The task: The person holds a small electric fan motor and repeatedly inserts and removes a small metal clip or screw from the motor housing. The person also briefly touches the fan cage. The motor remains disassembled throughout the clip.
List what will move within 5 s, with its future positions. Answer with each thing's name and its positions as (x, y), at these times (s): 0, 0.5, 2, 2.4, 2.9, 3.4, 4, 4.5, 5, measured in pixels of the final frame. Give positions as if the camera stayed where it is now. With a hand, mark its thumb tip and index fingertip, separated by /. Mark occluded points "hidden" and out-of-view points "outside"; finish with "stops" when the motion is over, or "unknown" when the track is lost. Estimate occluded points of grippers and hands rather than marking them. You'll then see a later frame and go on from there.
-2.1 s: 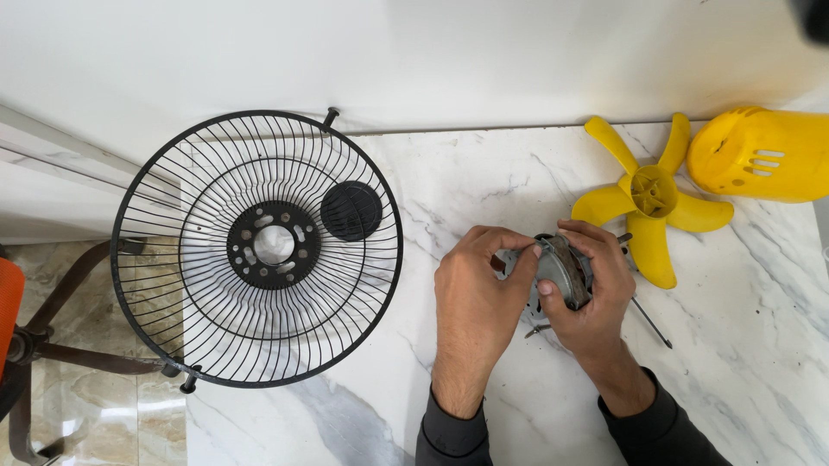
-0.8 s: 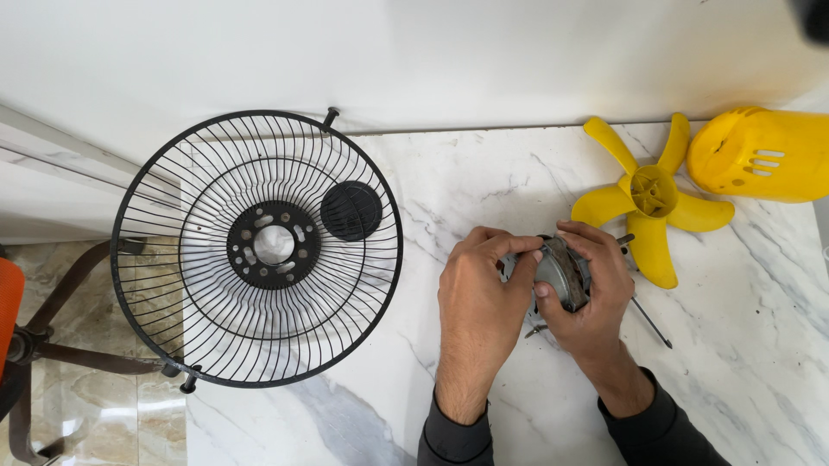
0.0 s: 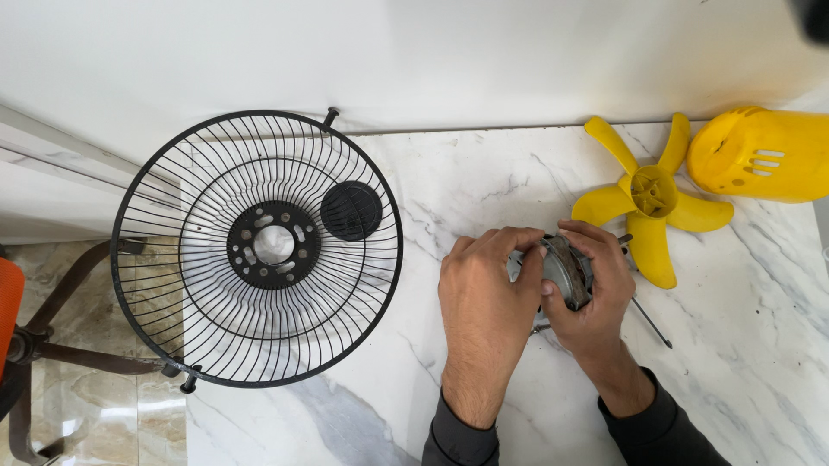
grey metal fan motor: (557, 274) (557, 274) (557, 275) (557, 274) (555, 275) (547, 277) (553, 278) (542, 279) (536, 273)
left hand: (538, 255)/(536, 240) (537, 249)/(539, 236) (540, 256)/(539, 243) (542, 254)/(538, 244) (544, 255)/(538, 251) (494, 215)/(492, 208) (529, 217)/(522, 198) (535, 279)/(543, 251) (527, 273)/(522, 250)
right hand: (535, 273)/(564, 234) (534, 274)/(564, 235) (537, 274)/(564, 235) (535, 274)/(564, 235) (534, 276)/(563, 237) (517, 295)/(565, 240) (529, 290)/(567, 238) (516, 316)/(570, 239) (690, 243)/(692, 238)

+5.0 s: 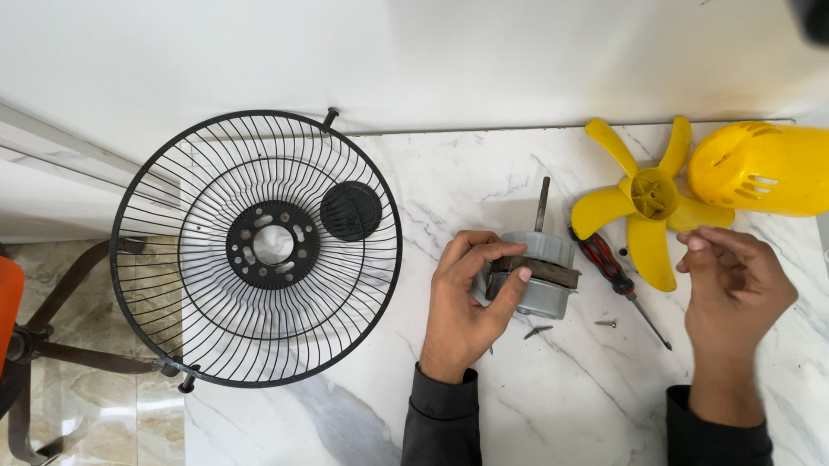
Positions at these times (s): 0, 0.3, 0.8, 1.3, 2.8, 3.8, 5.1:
small dark metal fastener: (623, 251) (624, 253) (624, 257) (597, 291) (533, 299) (551, 298) (554, 294)
left hand: (526, 273)/(521, 250) (530, 274)/(522, 252) (533, 290)/(518, 262) (530, 285)/(515, 258) (527, 300)/(524, 273) (542, 306)/(537, 282) (546, 305)/(540, 281)
right hand: (689, 244)/(691, 238) (637, 278)/(630, 255) (633, 268)/(626, 249) (603, 296)/(605, 283) (536, 307)/(546, 299) (552, 307)/(559, 296) (553, 298)/(562, 290)

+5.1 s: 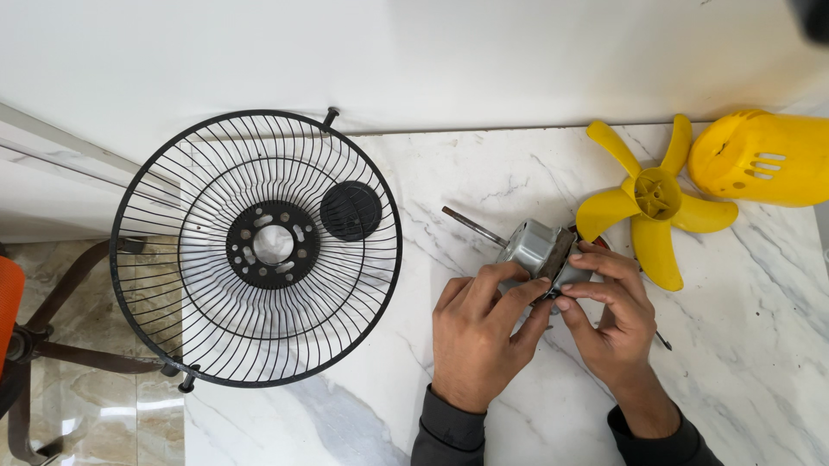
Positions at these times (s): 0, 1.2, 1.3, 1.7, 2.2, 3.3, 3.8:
left hand: (548, 305)/(542, 281) (556, 305)/(561, 284) (560, 306)/(561, 283) (555, 304)/(559, 285) (554, 306)/(563, 285) (555, 306)/(565, 283) (545, 309)/(559, 287)

